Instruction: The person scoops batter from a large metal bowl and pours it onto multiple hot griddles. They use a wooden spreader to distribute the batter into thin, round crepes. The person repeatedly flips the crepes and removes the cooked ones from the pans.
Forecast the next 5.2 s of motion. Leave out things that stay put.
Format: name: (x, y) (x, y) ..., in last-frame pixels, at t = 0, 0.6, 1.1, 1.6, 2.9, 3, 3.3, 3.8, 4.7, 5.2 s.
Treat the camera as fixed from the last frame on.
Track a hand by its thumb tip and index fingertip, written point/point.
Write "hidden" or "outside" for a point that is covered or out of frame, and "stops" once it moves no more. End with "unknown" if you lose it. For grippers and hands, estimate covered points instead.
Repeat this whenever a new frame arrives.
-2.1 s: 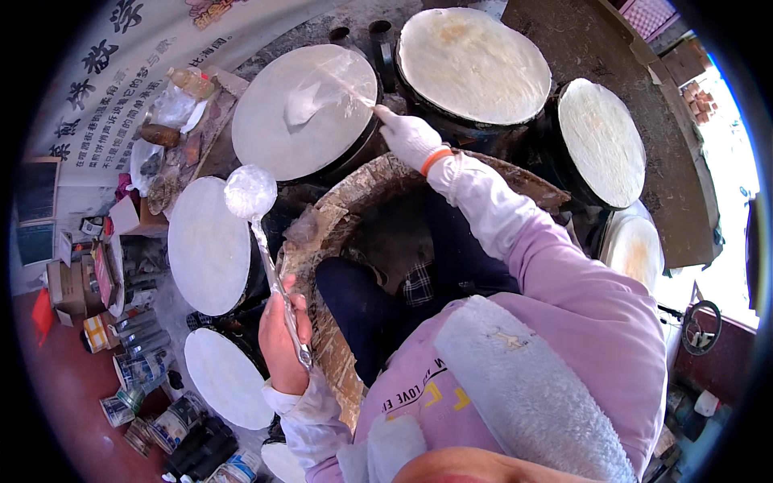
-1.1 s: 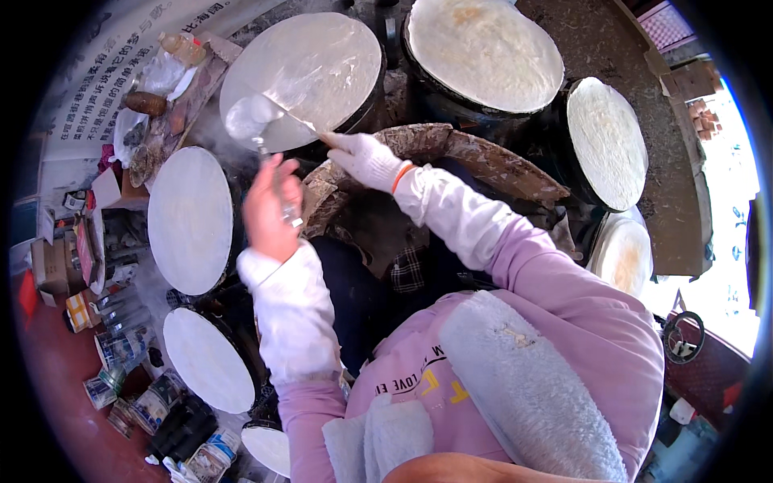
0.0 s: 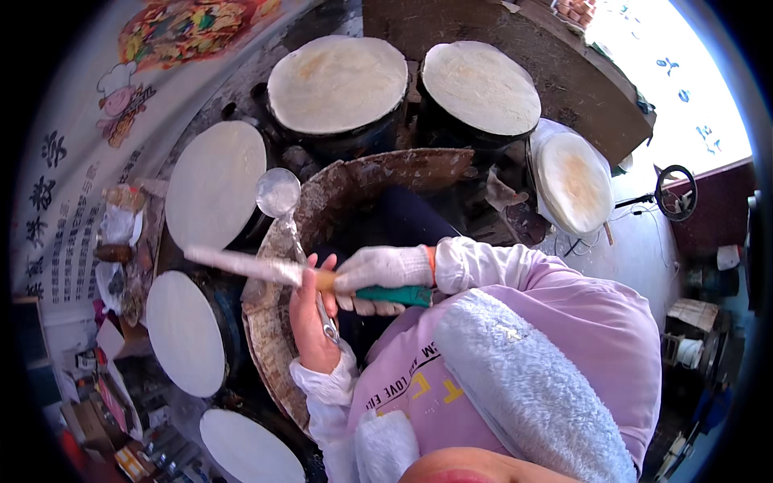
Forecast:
metal ladle: (297, 248) (246, 225) (292, 190) (341, 161) (443, 423) (475, 424) (540, 410) (536, 435) (535, 408) (525, 392)
wooden spreader with green handle: (308, 278) (266, 262) (309, 236) (351, 214) (418, 381) (420, 420) (472, 429) (487, 458) (492, 431) (494, 437)
thin round cooked crepe: (337, 85) (339, 87) (463, 51) (581, 190) hidden hidden hidden hidden hidden hidden
left hand: (304, 272)/(312, 259) (259, 253)/(263, 238) (301, 228)/(302, 213) (348, 193)/(346, 182) (444, 408)/(436, 398) (477, 407)/(465, 401) (536, 398)/(533, 396) (530, 429)/(529, 425) (553, 390)/(554, 387) (537, 387)/(540, 379)
right hand: (339, 279)/(352, 301) (321, 139)/(320, 126) (549, 63)/(545, 63) (594, 246)/(605, 247) (428, 357)/(404, 394) (428, 361)/(410, 389) (469, 415)/(464, 421) (491, 451)/(490, 446) (474, 426)/(479, 429) (484, 434)/(484, 431)

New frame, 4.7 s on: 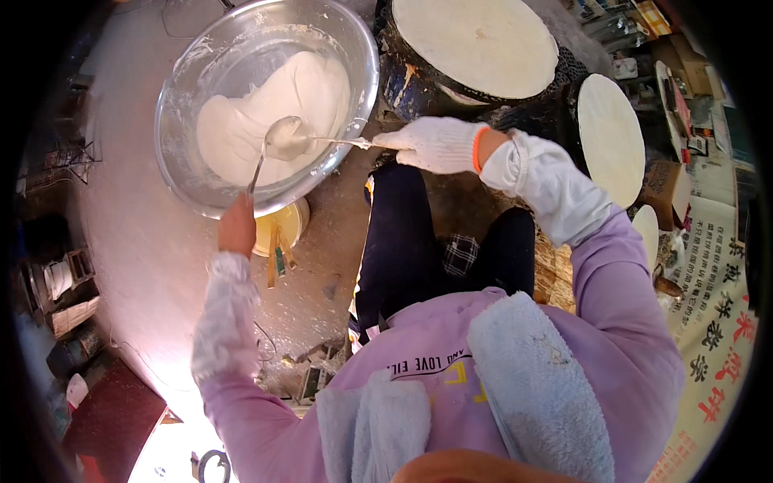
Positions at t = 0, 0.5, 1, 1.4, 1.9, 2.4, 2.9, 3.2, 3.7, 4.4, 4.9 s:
metal ladle: (261, 163) (276, 173) (295, 185) (268, 119) (230, 190) (536, 156) (632, 383) (586, 448) (526, 452) (532, 457) (516, 456)
wooden spreader with green handle: (359, 142) (341, 125) (354, 154) (319, 178) (345, 157) (580, 269) (552, 435) (505, 473) (486, 473) (505, 463) (483, 461)
left hand: (249, 199)/(245, 200) (263, 186)/(263, 197) (288, 194)/(295, 199) (305, 179)/(316, 163) (213, 208)/(238, 193) (497, 192)/(504, 179) (636, 379)/(625, 379) (592, 444)/(581, 443) (524, 440)/(526, 442) (533, 449)/(527, 445) (520, 448)/(522, 441)
right hand: (402, 156)/(377, 141) (367, 133)/(357, 130) (354, 158)/(351, 165) (335, 220)/(311, 159) (402, 184)/(366, 159) (567, 312)/(577, 294) (537, 434)/(542, 432) (497, 472)/(495, 469) (489, 469)/(483, 470) (502, 461)/(499, 462) (485, 452)/(479, 456)

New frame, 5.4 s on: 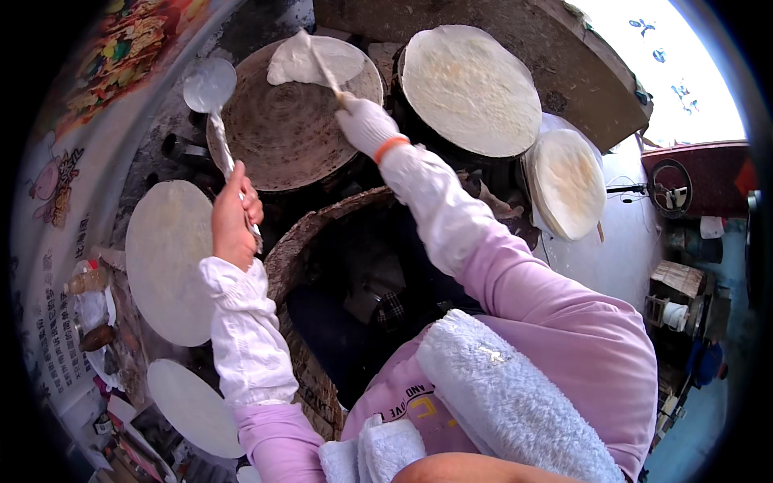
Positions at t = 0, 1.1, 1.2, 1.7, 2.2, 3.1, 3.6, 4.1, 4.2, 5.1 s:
metal ladle: (223, 145) (294, 300) (295, 301) (293, 311) (294, 312) (284, 314) (280, 316) (281, 311) (282, 309) (291, 285)
wooden spreader with green handle: (337, 92) (299, 86) (295, 107) (305, 126) (293, 133) (299, 211) (253, 195) (285, 219) (311, 208) (382, 184)
left hand: (239, 162)/(242, 189) (325, 335)/(326, 331) (326, 336)/(326, 332) (325, 343)/(326, 337) (326, 344)/(327, 338) (322, 345)/(322, 337) (318, 345)/(320, 337) (320, 342)/(322, 334) (320, 340)/(323, 332) (324, 322)/(326, 317)
right hand: (341, 113)/(344, 103) (321, 96)/(313, 88) (327, 120)/(314, 108) (338, 129)/(321, 117) (331, 134)/(310, 124) (303, 238)/(302, 230) (258, 213)/(259, 201) (301, 234)/(293, 221) (326, 228)/(319, 212) (412, 203)/(398, 182)

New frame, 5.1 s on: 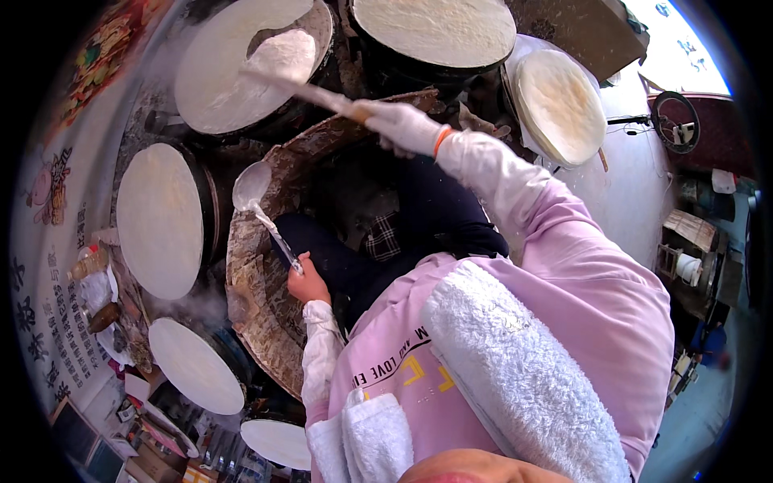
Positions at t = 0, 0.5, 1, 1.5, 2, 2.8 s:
metal ladle: (268, 225) (268, 221) (271, 219) (260, 192) (232, 158) (181, 136)
wooden spreader with green handle: (338, 105) (346, 55) (325, 23) (325, 17) (324, 21) (310, 42)
left hand: (304, 259)/(307, 254) (304, 257)/(307, 254) (305, 259)/(306, 254) (261, 228)/(286, 219) (231, 181)/(245, 169) (180, 155)/(197, 133)
right hand: (370, 119)/(357, 102) (375, 68)/(358, 52) (336, 43)/(332, 29) (330, 45)/(325, 40) (322, 47)/(320, 39) (319, 79)/(315, 61)

